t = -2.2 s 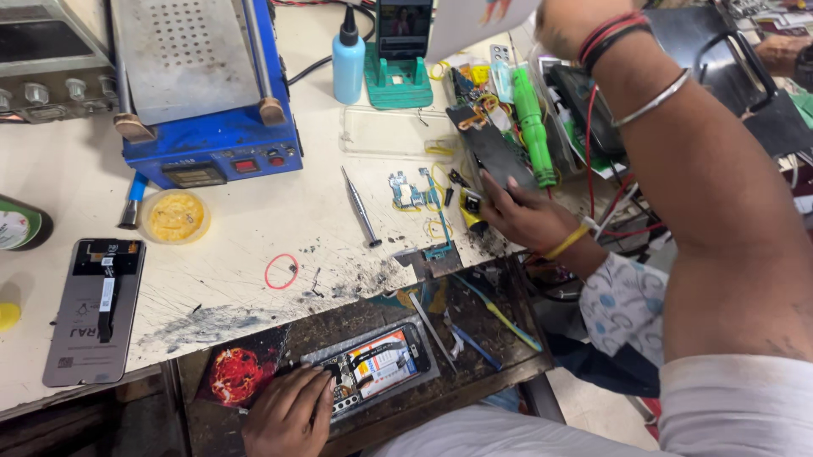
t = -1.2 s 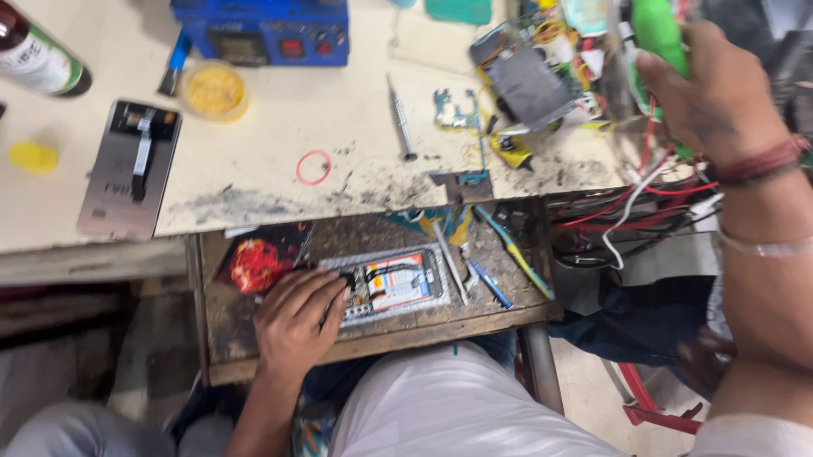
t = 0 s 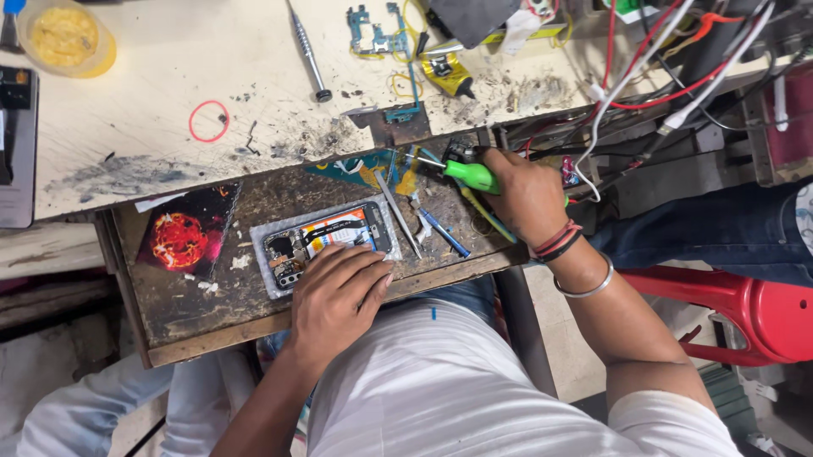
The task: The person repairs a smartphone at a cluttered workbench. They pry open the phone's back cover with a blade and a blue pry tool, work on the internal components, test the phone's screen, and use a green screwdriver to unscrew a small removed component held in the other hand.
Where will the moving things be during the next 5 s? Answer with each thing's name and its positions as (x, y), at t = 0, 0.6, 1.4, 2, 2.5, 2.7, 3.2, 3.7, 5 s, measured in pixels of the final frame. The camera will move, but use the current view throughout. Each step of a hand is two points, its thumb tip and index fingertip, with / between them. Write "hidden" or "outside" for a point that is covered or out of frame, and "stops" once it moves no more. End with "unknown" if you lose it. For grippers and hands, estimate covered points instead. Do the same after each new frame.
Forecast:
green-handled screwdriver-like tool: (470, 175) (494, 246) (487, 337) (434, 350) (442, 348) (444, 345) (440, 342) (439, 340) (437, 331)
small black phone board cover: (460, 154) (457, 202) (409, 348) (393, 363) (398, 356) (402, 356) (398, 352) (394, 354) (390, 344)
left hand: (386, 276)/(387, 265) (449, 288)/(421, 226) (400, 355)/(413, 301) (342, 368)/(402, 315) (350, 367)/(408, 313) (354, 368)/(412, 313) (352, 365)/(408, 308) (350, 367)/(404, 309) (346, 360)/(400, 302)
right hand: (474, 187)/(489, 168) (488, 252)/(500, 227) (476, 366)/(484, 325) (426, 366)/(436, 343) (433, 361)/(444, 343) (435, 358)/(447, 342) (431, 354)/(442, 337) (430, 353)/(441, 337) (428, 341)/(437, 328)

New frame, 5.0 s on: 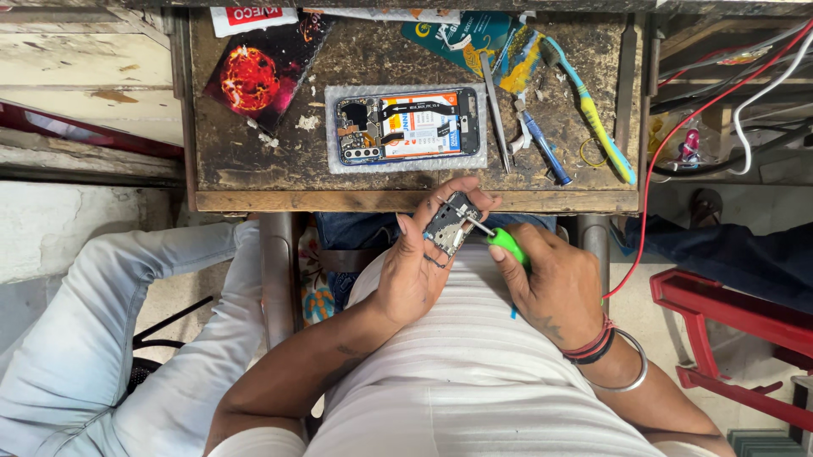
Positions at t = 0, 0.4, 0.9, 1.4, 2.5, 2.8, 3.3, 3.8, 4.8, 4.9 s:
green-handled screwdriver-like tool: (504, 241) (513, 234) (510, 236) (513, 238) (513, 240) (517, 238) (515, 235) (527, 227) (510, 237) (512, 236)
small black phone board cover: (451, 225) (454, 220) (450, 218) (447, 218) (437, 216) (438, 215) (465, 260) (454, 228) (448, 229) (446, 229)
left hand: (395, 220)/(474, 183) (439, 220)/(466, 170) (434, 213)/(457, 164) (427, 213)/(456, 167) (407, 204)/(442, 163) (409, 206)/(445, 164) (435, 218)/(484, 184) (446, 211)/(470, 164) (431, 208)/(465, 172) (430, 207)/(464, 171)
right hand: (494, 247)/(507, 236) (501, 237)/(517, 232) (498, 241)/(512, 232) (500, 242)/(514, 233) (500, 245)/(513, 235) (507, 241)/(518, 233) (484, 259)/(487, 235) (501, 243)/(521, 210) (498, 241)/(509, 224) (498, 240)/(510, 223)

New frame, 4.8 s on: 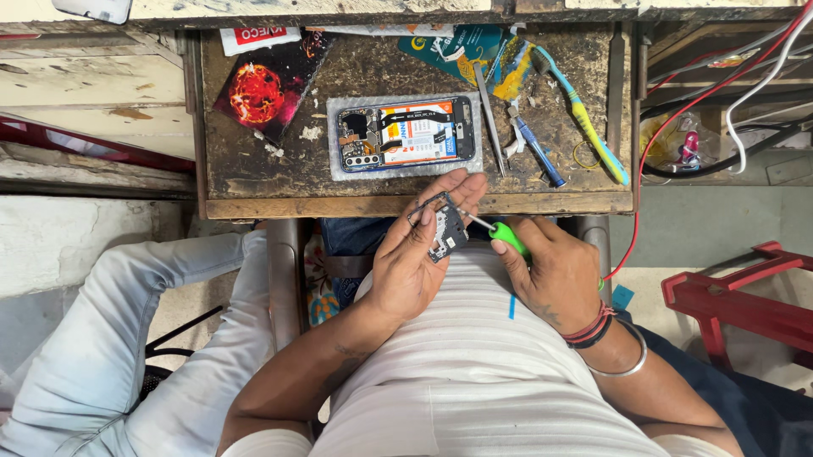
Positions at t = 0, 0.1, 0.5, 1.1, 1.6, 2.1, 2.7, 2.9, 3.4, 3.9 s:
left hand: (426, 208)/(459, 173) (425, 207)/(458, 173) (426, 210)/(456, 174) (425, 212)/(454, 173) (427, 213)/(454, 174) (422, 208)/(454, 177) (426, 212)/(453, 179) (445, 217)/(460, 178) (456, 225)/(461, 174) (453, 220)/(458, 172)

